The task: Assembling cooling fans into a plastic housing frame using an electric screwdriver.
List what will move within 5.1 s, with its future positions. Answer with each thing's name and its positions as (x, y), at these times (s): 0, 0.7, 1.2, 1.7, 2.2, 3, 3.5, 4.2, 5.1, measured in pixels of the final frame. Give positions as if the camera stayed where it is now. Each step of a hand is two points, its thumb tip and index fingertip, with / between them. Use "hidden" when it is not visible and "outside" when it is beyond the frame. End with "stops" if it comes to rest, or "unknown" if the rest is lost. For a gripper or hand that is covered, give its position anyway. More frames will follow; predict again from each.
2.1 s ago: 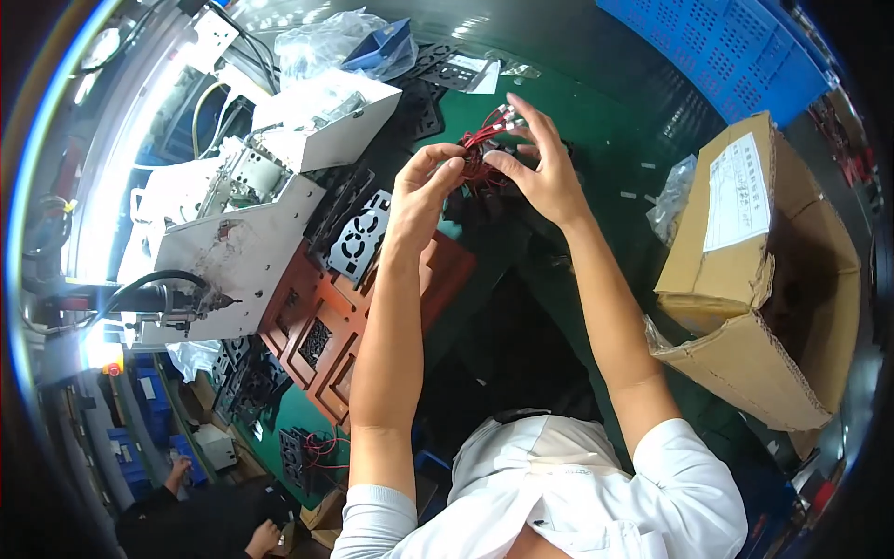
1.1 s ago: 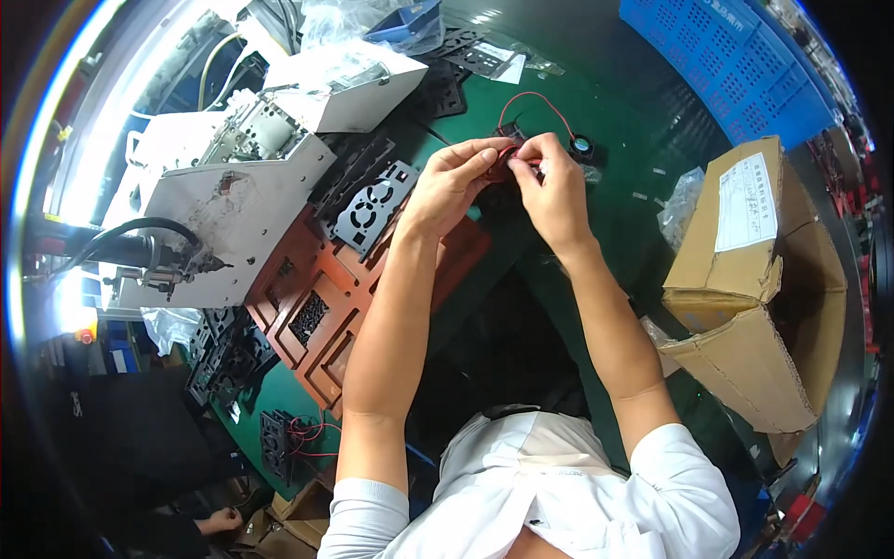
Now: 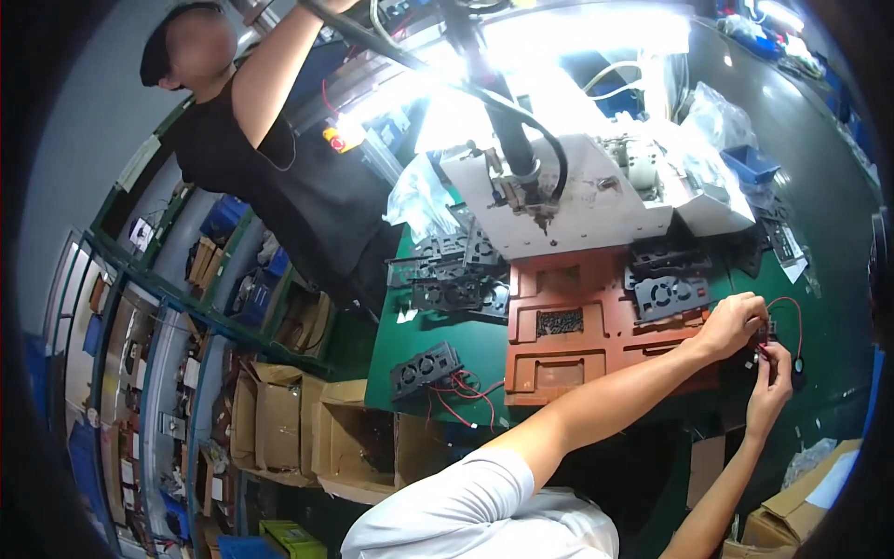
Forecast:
bundle of small fans with red wires: (758, 347) (753, 348) (736, 329) (761, 324) (758, 338) stops
small black cooling fan: hidden hidden hidden hidden hidden hidden hidden (819, 250) (573, 409)
small black cooling fan: (799, 366) (799, 366) (799, 366) (799, 366) (799, 366) (786, 290) (774, 252) (827, 297) (683, 379)
left hand: (758, 325)/(763, 317) (751, 329)/(759, 321) (742, 296)/(740, 305) (753, 296)/(761, 301) (722, 419)/(748, 394) (571, 503)/(588, 500) (586, 524)/(607, 511) (611, 421)/(623, 399) (569, 408)/(576, 379)
right hand: (766, 355)/(767, 349) (755, 366)/(762, 355) (738, 362)/(742, 356) (789, 333)/(806, 310) (795, 363)/(812, 335) (764, 272)/(772, 261) (776, 255)/(782, 243) (811, 257)/(835, 242) (678, 385)/(698, 348)

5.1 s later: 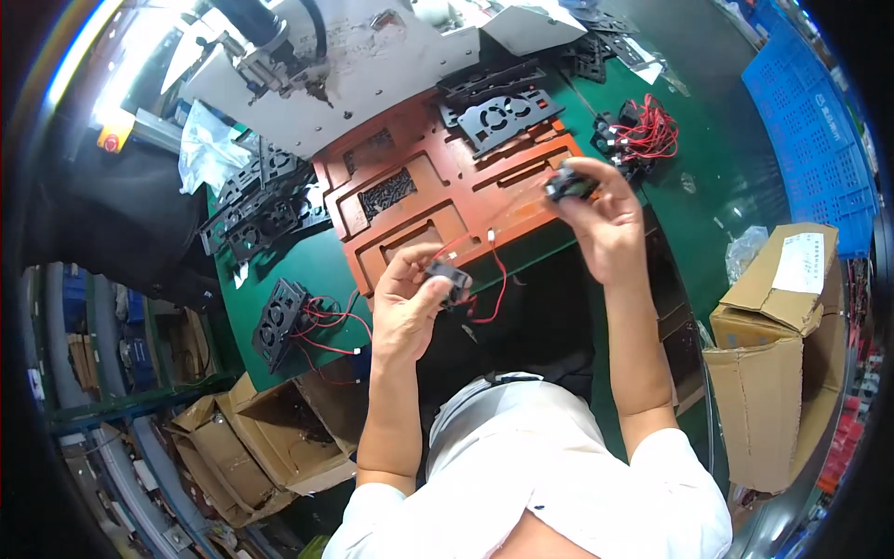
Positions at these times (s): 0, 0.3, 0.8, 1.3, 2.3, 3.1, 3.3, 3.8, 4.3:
small black cooling fan: (448, 279) (435, 296) (433, 286) (420, 275) (402, 250) hidden hidden hidden (386, 249)
small black cooling fan: (568, 186) (655, 172) (481, 244) (463, 235) (441, 232) (413, 258) (416, 258) (416, 273) (381, 280)
left hand: (443, 281)/(436, 245) (445, 308)/(416, 264) (425, 289)/(419, 261) (437, 292)/(409, 247) (407, 267)/(397, 230) (426, 263)/(417, 230) (428, 265)/(422, 231) (450, 276)/(441, 238) (409, 282)/(403, 245)
right hand: (563, 205)/(570, 157) (679, 168)/(664, 128) (476, 274)/(470, 218) (459, 259)/(457, 206) (455, 252)/(439, 206) (450, 271)/(450, 260) (453, 267)/(454, 260) (464, 266)/(467, 269) (426, 279)/(425, 279)

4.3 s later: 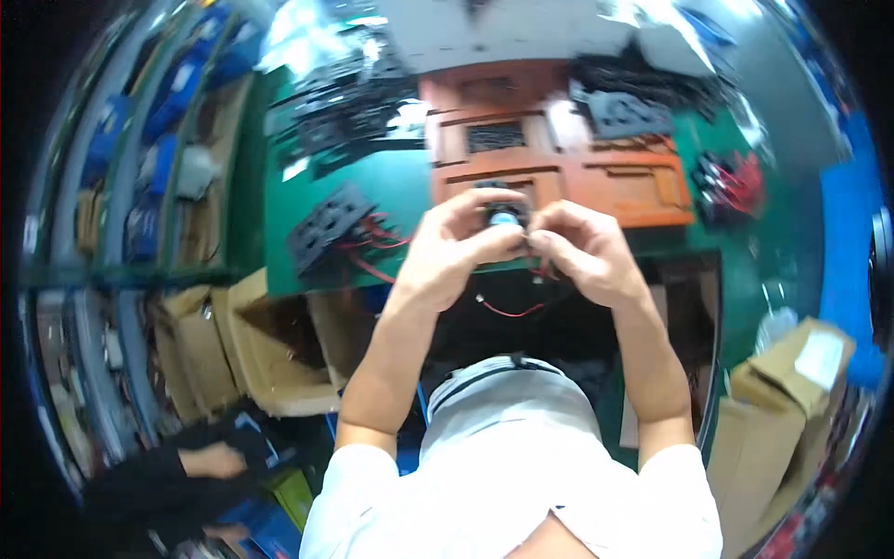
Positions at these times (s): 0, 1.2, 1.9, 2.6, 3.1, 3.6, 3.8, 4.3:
small black cooling fan: (489, 187) (489, 187) (489, 187) (507, 204) (506, 201) (517, 197) (504, 199) (504, 200)
small black cooling fan: (504, 218) (532, 227) (567, 174) (541, 193) (542, 199) stops
left hand: (519, 233)/(521, 196) (535, 242)/(535, 210) (512, 251)/(518, 216) (514, 219)/(530, 178) (511, 224)/(528, 196) (523, 217)/(535, 191) (507, 204)/(513, 179) (582, 100)/(591, 76)
right hand: (535, 238)/(530, 237) (550, 263)/(559, 227) (567, 199)/(570, 160) (546, 210)/(539, 176) (541, 218)/(537, 182) (591, 184)/(582, 163) (583, 181)/(575, 164) (581, 191)/(574, 161)

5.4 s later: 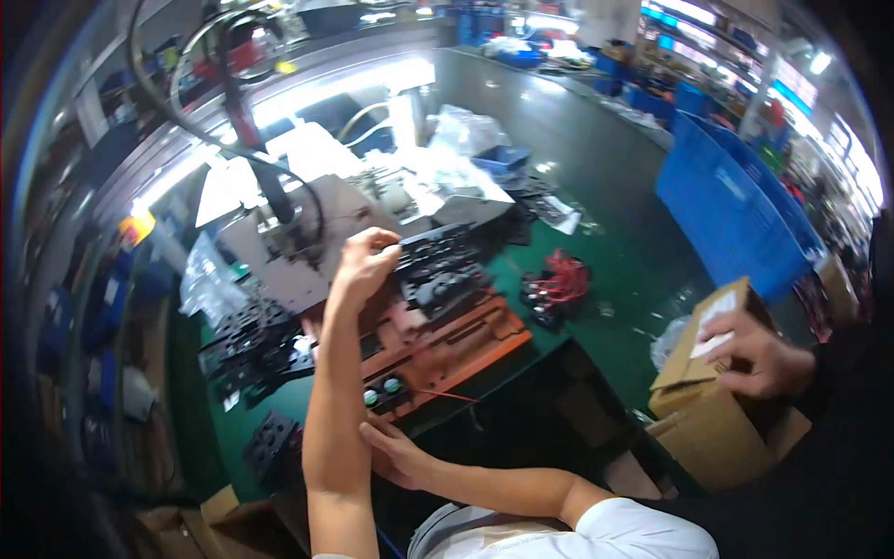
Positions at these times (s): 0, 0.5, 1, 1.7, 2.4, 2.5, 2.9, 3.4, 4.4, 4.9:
black plastic fan housing frame: (433, 240) (420, 260) (378, 321) (385, 363) (385, 358) (383, 369) (388, 378) (323, 379) (388, 352) (394, 392)
left hand: (399, 247)/(399, 239) (376, 266)/(377, 259) (333, 363)/(333, 350) (353, 415)/(349, 400) (336, 403)/(336, 387) (335, 402)/(333, 385) (354, 407)/(355, 387) (313, 405)/(302, 395) (356, 412)/(314, 395) (400, 417)/(375, 390)
right hand: (361, 420)/(341, 412) (357, 514)/(338, 557) (366, 541)/(345, 523) (383, 420)/(371, 407) (391, 388)/(383, 374) (396, 380)/(389, 367) (403, 379)/(393, 356) (421, 348)/(418, 320) (417, 379)/(407, 329) (423, 404)/(403, 366)

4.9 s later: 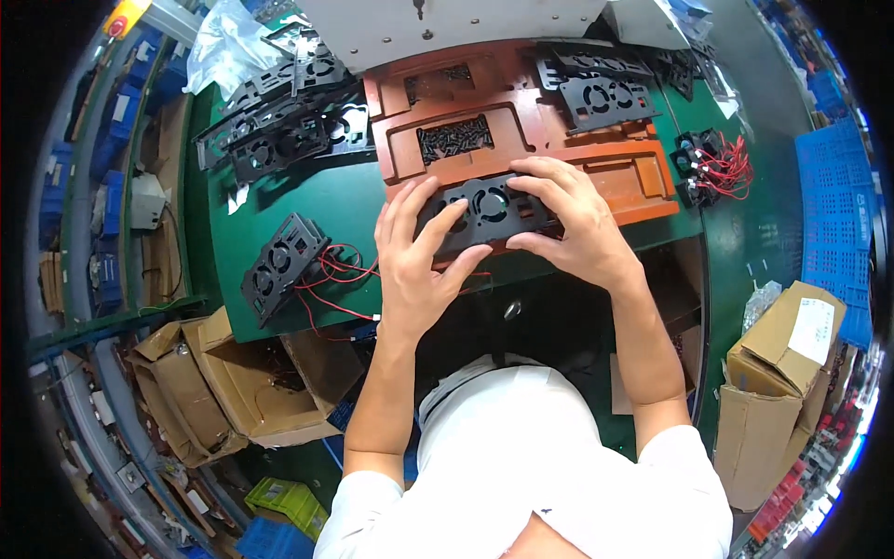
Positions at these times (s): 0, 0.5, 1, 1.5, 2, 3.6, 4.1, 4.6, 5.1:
electric screwdriver with screw feeder: hidden hidden hidden hidden hidden hidden (605, 96) (601, 101) (592, 115)
left hand: (481, 250)/(460, 204) (486, 253)/(434, 189) (482, 254)/(460, 205) stops

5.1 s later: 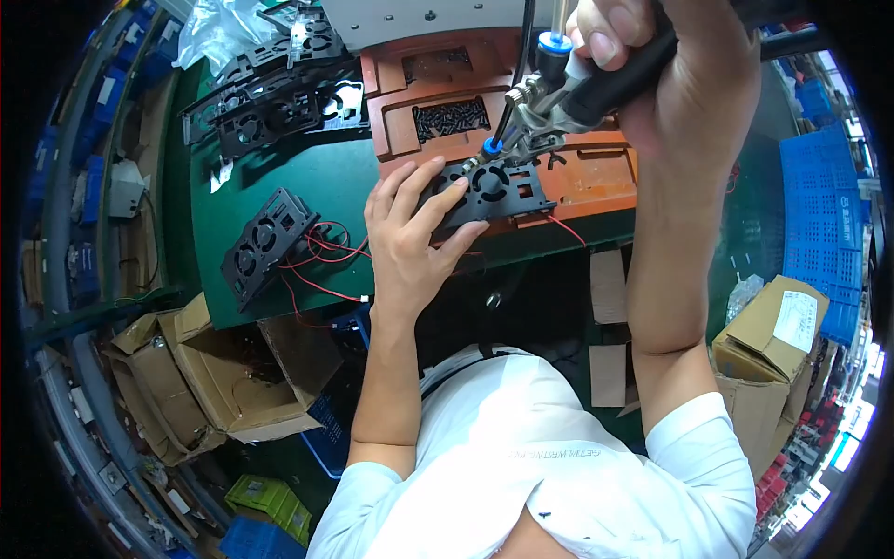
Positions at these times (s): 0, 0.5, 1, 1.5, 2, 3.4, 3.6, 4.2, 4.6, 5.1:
electric screwdriver with screw feeder: (608, 89) (591, 95) (647, 105) (590, 141) (581, 155) hidden hidden (526, 73) (520, 82) (469, 95)

